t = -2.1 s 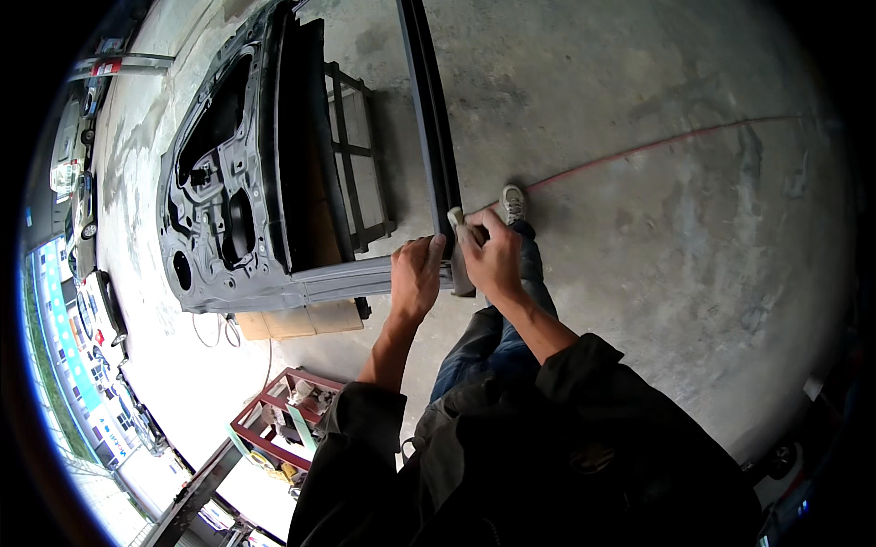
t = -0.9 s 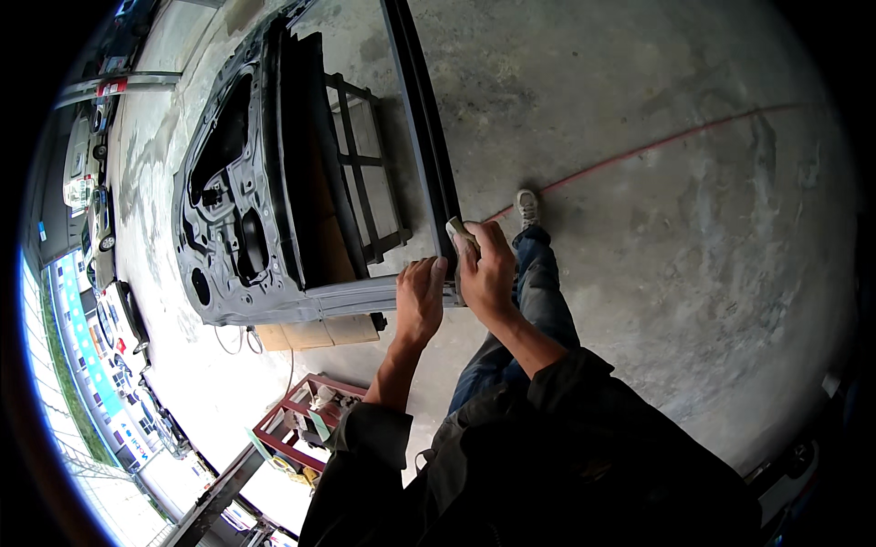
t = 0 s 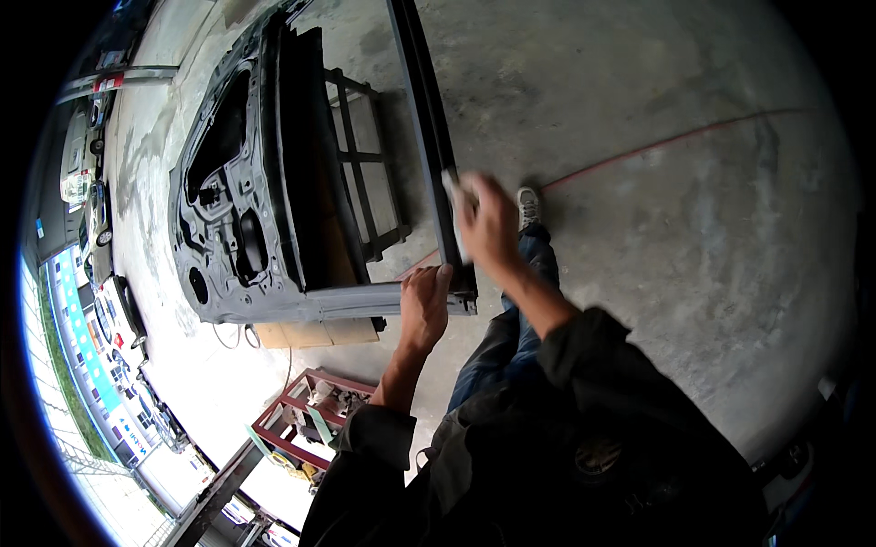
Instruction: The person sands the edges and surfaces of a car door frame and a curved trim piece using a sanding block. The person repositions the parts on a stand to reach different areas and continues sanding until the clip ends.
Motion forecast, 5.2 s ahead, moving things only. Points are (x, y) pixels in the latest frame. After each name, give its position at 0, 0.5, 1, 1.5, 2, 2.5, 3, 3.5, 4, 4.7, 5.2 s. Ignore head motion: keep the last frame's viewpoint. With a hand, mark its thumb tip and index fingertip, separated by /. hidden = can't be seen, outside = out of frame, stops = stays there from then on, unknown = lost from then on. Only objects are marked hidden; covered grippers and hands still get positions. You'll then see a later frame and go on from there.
folded whitish sandpaper block: (456, 208) (443, 124) (442, 122) (435, 111) (421, 47) (420, 24) (414, 2) outside (452, 175) outside (417, 11)
left hand: (447, 268)/(440, 286) (448, 271)/(444, 289) (450, 282)/(452, 291) (443, 243)/(448, 256) (440, 222)/(453, 243) (446, 234)/(459, 255) (447, 233)/(461, 255) (443, 230)/(455, 256) (433, 211)/(447, 235) (442, 228)/(452, 252) (444, 227)/(449, 244)
right hand: (457, 193)/(463, 186) (444, 114)/(447, 106) (443, 113)/(444, 103) (437, 103)/(441, 96) (424, 40)/(424, 30) (417, 6)/outside outside outside (450, 169)/(452, 158) outside outside

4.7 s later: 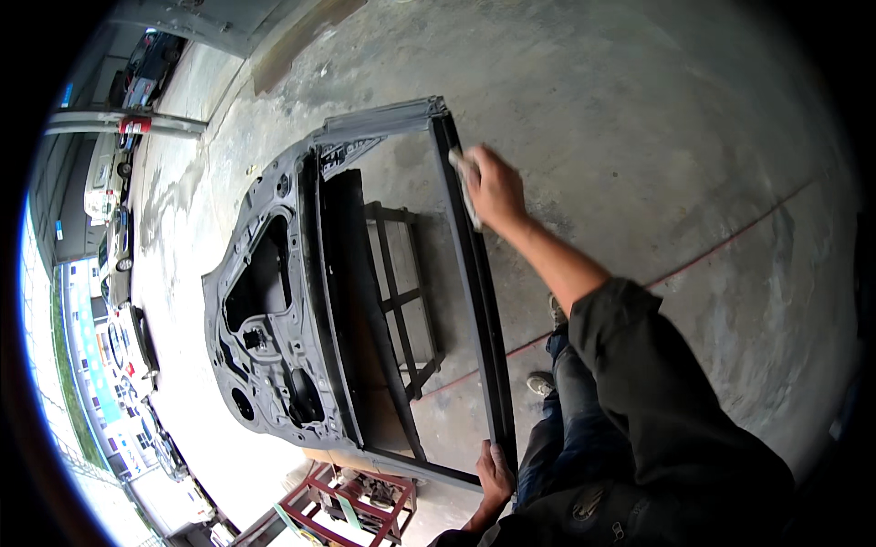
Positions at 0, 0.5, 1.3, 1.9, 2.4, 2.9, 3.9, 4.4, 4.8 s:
folded whitish sandpaper block: (465, 186) (480, 219) (563, 481) (592, 396) (591, 288) (555, 144) (459, 99) (510, 88) (485, 110)
left hand: (494, 443)/(499, 452) (495, 438)/(496, 441) (497, 421)/(487, 426) (515, 460)/(496, 455) (507, 428)/(494, 438) (486, 265)/(483, 283) (464, 151)/(458, 163) stops
right hand: (466, 168)/(468, 158) (478, 202)/(484, 198) (555, 467)/(551, 465) (592, 379)/(578, 377) (603, 278)/(583, 264) (563, 133)/(546, 130) (445, 97)/(449, 102) (484, 107)/(498, 102) (466, 121)/(476, 112)

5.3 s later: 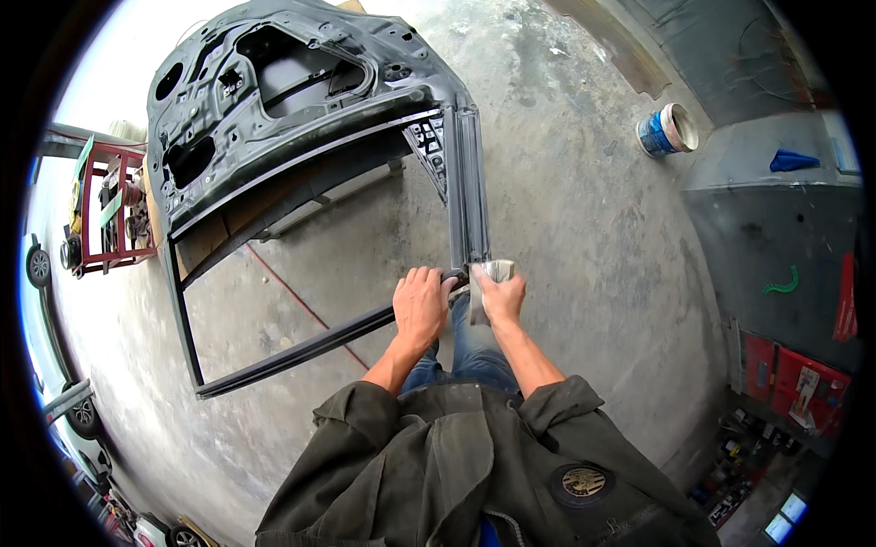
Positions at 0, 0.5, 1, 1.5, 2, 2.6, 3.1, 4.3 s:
folded whitish sandpaper block: (489, 286) (486, 291) (509, 227) (476, 255) (515, 271) (482, 311) (481, 292) (459, 193)
left hand: (452, 280)/(441, 275) (450, 281)/(440, 275) (441, 283)/(429, 277) (445, 281)/(433, 275) (445, 281)/(438, 269) (467, 326)/(457, 306) (433, 295)/(415, 286) (418, 324)/(419, 306)
right hand: (476, 268)/(485, 274) (474, 272)/(481, 278) (503, 231)/(498, 236) (474, 265)/(474, 266) (514, 279)/(513, 275) (476, 289)/(478, 283) (475, 270)/(483, 259) (463, 173)/(459, 172)

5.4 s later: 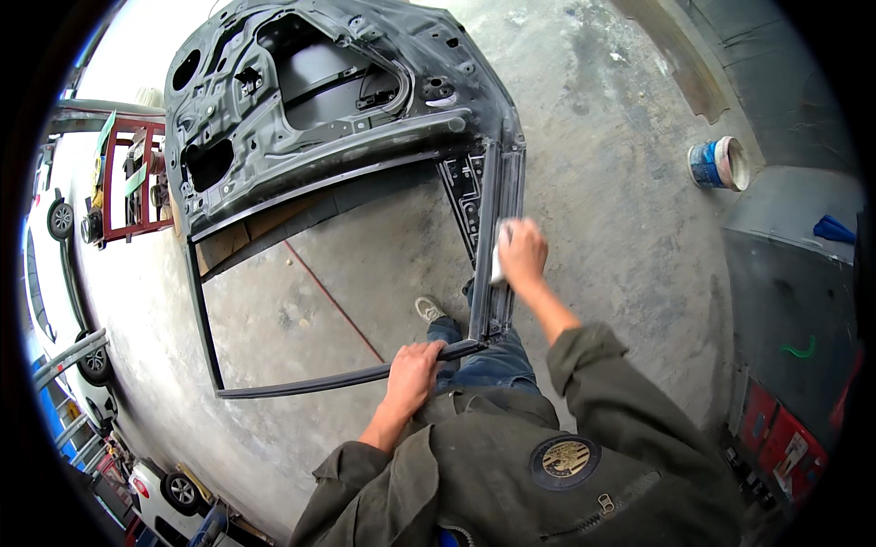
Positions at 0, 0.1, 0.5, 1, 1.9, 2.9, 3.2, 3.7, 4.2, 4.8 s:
folded whitish sandpaper block: (501, 252) (497, 281) (524, 331) (507, 290) (484, 168) (454, 170) (452, 168) (515, 127) (368, 186) (383, 175)
left hand: (439, 365)/(443, 347) (440, 363)/(443, 345) (452, 351)/(450, 331) (498, 303)/(498, 297) (501, 336)/(475, 346) (503, 338)/(478, 347) (504, 335)/(480, 346) (505, 337)/(480, 346) (506, 338)/(483, 345) (458, 362)/(431, 365)
right hand: (504, 229)/(504, 228) (500, 257)/(501, 255) (526, 307)/(524, 303) (512, 268)/(505, 255) (508, 166)/(476, 157) (474, 165)/(437, 159) (472, 165)/(435, 157) (537, 126)/(500, 119) (392, 176)/(357, 174) (403, 167)/(366, 162)

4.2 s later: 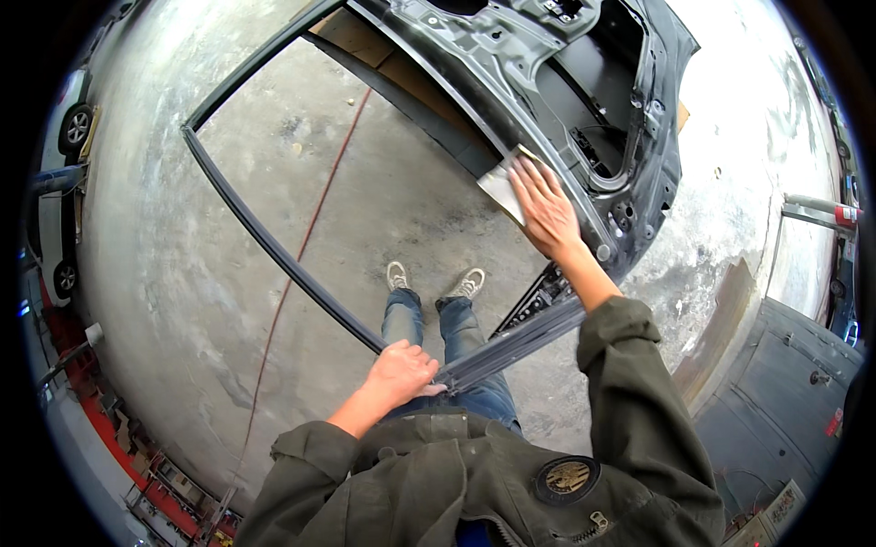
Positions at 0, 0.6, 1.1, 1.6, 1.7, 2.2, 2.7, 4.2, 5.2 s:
folded whitish sandpaper block: (508, 185) (525, 195) (374, 25) (440, 85) (484, 132) (588, 295) (514, 342) (517, 291) (469, 333)
left hand: (438, 389)/(420, 375) (395, 368)/(372, 345) (406, 375)/(392, 355) (399, 368)/(376, 345) (396, 367)/(374, 342) (384, 356)/(358, 332) stops
right hand: (527, 205)/(516, 168) (541, 213)/(531, 172) (395, 29)/(375, 6) (460, 105)/(438, 69) (501, 156)/(482, 114) (586, 322)/(595, 285) (514, 353)/(513, 328) (507, 310)/(540, 291) (462, 359)/(477, 348)

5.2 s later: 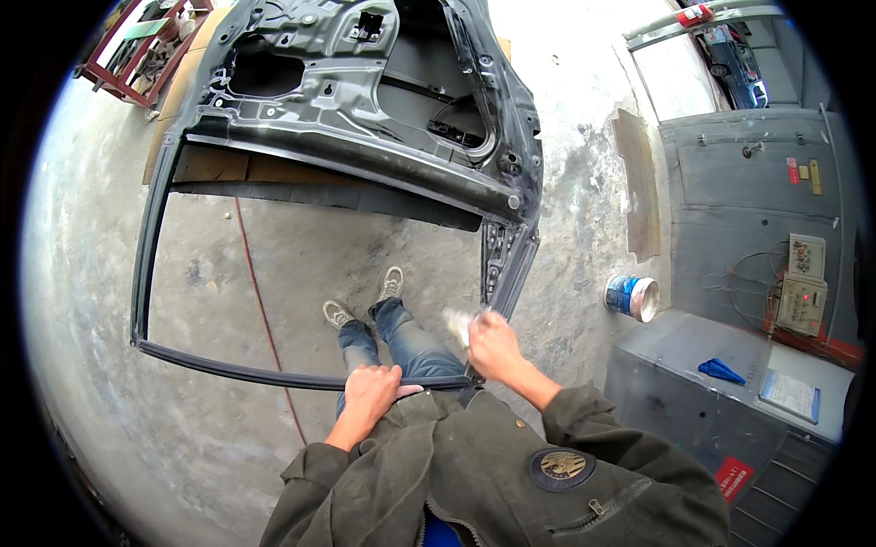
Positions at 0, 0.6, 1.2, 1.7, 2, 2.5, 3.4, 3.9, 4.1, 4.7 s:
folded whitish sandpaper block: (461, 327) (512, 225) (471, 171) (495, 178) (519, 211) (520, 203) (514, 235) (515, 233) (510, 195) (524, 219)
right hand: (472, 348)/(475, 333) (500, 233)/(521, 212) (480, 187)/(486, 165) (502, 194)/(506, 167) (517, 229)/(521, 201) (524, 219)/(521, 194) (522, 251)/(508, 230) (529, 248)/(516, 227) (515, 211)/(513, 185) (515, 231)/(533, 214)

